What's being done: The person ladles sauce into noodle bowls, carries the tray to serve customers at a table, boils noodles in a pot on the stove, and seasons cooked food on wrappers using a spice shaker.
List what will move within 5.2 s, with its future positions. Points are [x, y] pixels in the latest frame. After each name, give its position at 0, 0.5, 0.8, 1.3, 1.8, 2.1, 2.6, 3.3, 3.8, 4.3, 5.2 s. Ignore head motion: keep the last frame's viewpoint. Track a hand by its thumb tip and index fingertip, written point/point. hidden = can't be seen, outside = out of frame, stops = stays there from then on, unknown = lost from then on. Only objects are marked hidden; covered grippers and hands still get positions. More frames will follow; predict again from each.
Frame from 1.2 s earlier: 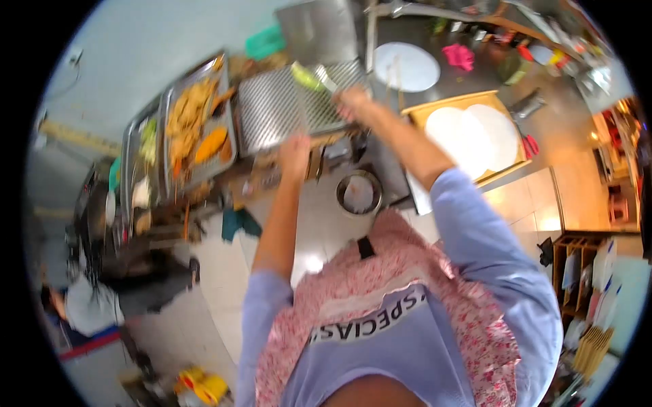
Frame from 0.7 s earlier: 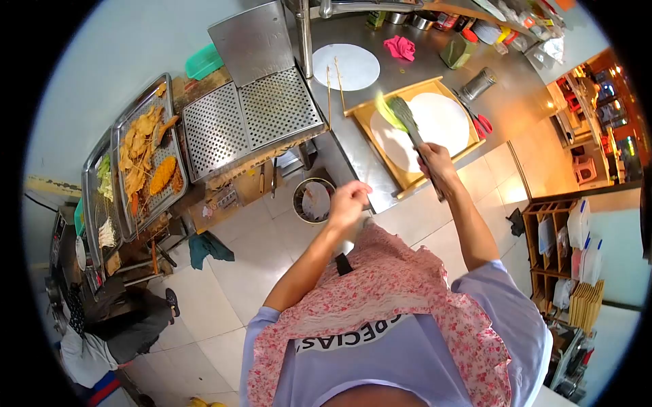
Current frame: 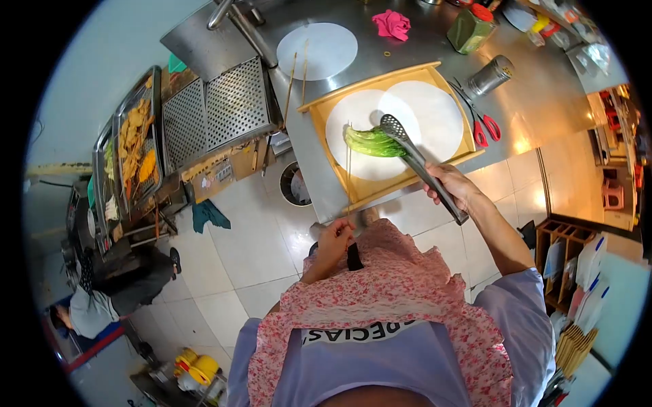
metal tongs: [420, 166] [454, 160] [403, 98] [359, 44] [366, 53] stops
skewered green lettuce leaf: [373, 142] [374, 140] [370, 143] [377, 140] [372, 143] [372, 142] [375, 144] [371, 151] [371, 148] [374, 149] [394, 147]
steel spice shaker: [490, 76] [490, 76] [490, 76] [490, 76] [492, 74] [488, 70] [460, 61] [338, 92] [347, 91] [392, 101] [388, 89]
left hand: [350, 228]/[353, 228] [346, 228]/[350, 229] [344, 230]/[348, 230] [356, 231]/[359, 228] [371, 225]/[372, 226] [369, 230]/[370, 228] [365, 233]/[367, 231] [361, 234]/[364, 232] [360, 229]/[363, 227] [362, 230]/[365, 228] [380, 227]/[379, 223]
right hand: [429, 166]/[427, 178] [461, 158]/[461, 172] [415, 110]/[422, 111] [365, 54]/[367, 40] [507, 86]/[490, 78] [497, 76]/[472, 78] [468, 52]/[464, 47] [320, 98]/[343, 61] [335, 81]/[349, 63] [388, 87]/[397, 73] [372, 82]/[384, 63]

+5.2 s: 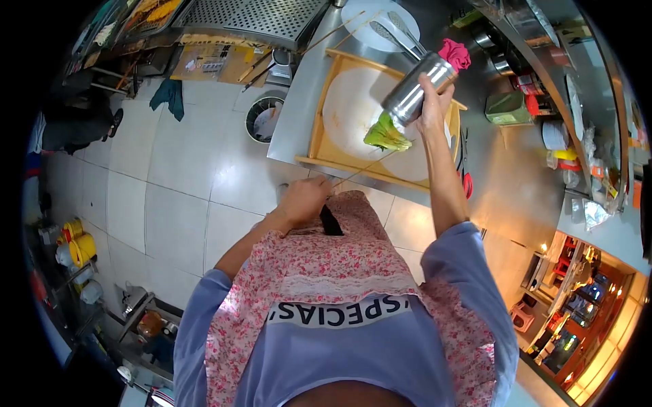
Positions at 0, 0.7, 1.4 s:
steel spice shaker: [419, 89] [399, 92] [426, 105]
right hand: [416, 71]/[434, 69] [397, 80]/[416, 74] [436, 91]/[445, 88]

